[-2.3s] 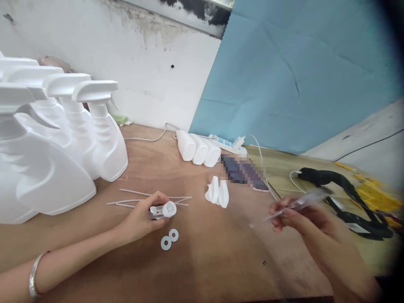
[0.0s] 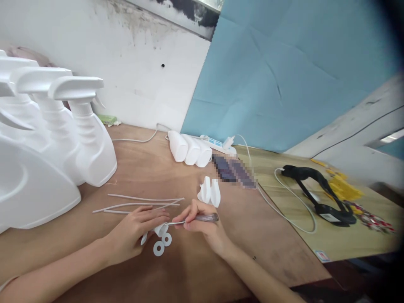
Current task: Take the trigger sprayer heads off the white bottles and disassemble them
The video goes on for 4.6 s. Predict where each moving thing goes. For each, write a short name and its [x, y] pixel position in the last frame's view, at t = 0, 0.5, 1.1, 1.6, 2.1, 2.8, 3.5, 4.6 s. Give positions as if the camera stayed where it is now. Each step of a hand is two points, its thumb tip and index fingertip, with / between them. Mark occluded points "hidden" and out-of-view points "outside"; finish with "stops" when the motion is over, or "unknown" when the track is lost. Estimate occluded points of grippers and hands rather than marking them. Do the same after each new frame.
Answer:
clear-handled screwdriver: [196, 220] [197, 233] [219, 217] [204, 226] [203, 227] [190, 211] [183, 248] [195, 216]
white trigger sprayer head: [157, 230] [156, 207] [170, 198] [177, 222] [154, 215] [150, 223] [147, 210] [147, 224]
left hand: [146, 231]/[172, 221] [155, 226]/[171, 222] [177, 210]/[172, 192] [177, 228]/[183, 215] [159, 225]/[160, 210] [146, 224]/[160, 217] [150, 220]/[153, 210] [144, 229]/[153, 223]
right hand: [184, 228]/[190, 226] [185, 233]/[189, 235] [214, 197]/[206, 207] [213, 194]/[198, 206] [186, 222]/[189, 225] [183, 210]/[184, 213] [169, 236]/[170, 243] [183, 216]/[183, 222]

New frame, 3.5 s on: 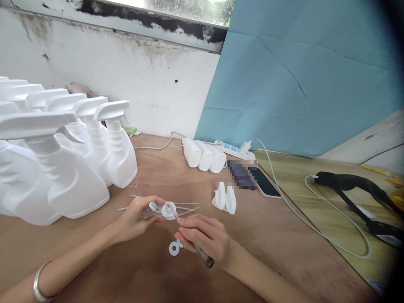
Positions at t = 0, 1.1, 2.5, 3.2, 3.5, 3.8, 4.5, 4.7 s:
clear-handled screwdriver: [196, 245] [209, 217] [200, 216] [219, 226] [218, 217] [191, 251] [255, 206] [250, 217]
white trigger sprayer head: [163, 210] [164, 220] [165, 228] [164, 217] [171, 217] [181, 261] [243, 199] [246, 200]
left hand: [166, 218]/[168, 210] [161, 225]/[169, 221] [157, 231]/[172, 232] [159, 219]/[167, 226] [159, 228]/[174, 227] [170, 267]/[177, 275] [163, 210]/[164, 197] [151, 175]/[151, 158]
right hand: [183, 233]/[184, 239] [195, 216]/[195, 221] [192, 212]/[194, 219] [206, 215]/[204, 231] [204, 209]/[195, 216] [193, 245]/[178, 239] [247, 200]/[250, 199] [242, 217]/[243, 212]

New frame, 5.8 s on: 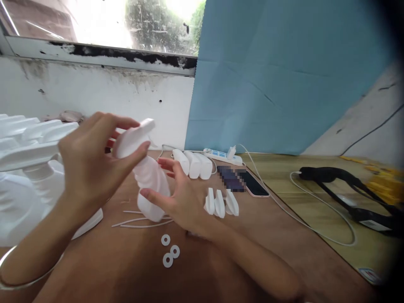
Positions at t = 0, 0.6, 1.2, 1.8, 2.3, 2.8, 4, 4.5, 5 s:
white plastic bottle: [151, 185] [179, 181] [163, 196] [154, 196] [128, 202] [167, 169] [169, 163] stops
white trigger sprayer head: [134, 137] [242, 140] [229, 134] [227, 138] [368, 129] [384, 126] [123, 186] hidden hidden
thin white dip tube: hidden hidden hidden hidden [241, 149] [266, 185] [186, 198] [181, 222] [160, 215]
left hand: [144, 144]/[136, 127] [163, 204]/[156, 177] [147, 193]/[161, 199] [134, 208]/[129, 183] [109, 203]/[114, 200] [175, 172]/[161, 167] [136, 197]/[138, 194] unknown
right hand: [145, 191]/[159, 161] [229, 130]/[226, 140] [217, 128]/[216, 139] [217, 133]/[218, 144] [374, 108]/[341, 132] [342, 126]/[341, 131] [143, 194]/[144, 199] [128, 259]/[138, 258] [117, 230]/[114, 229]

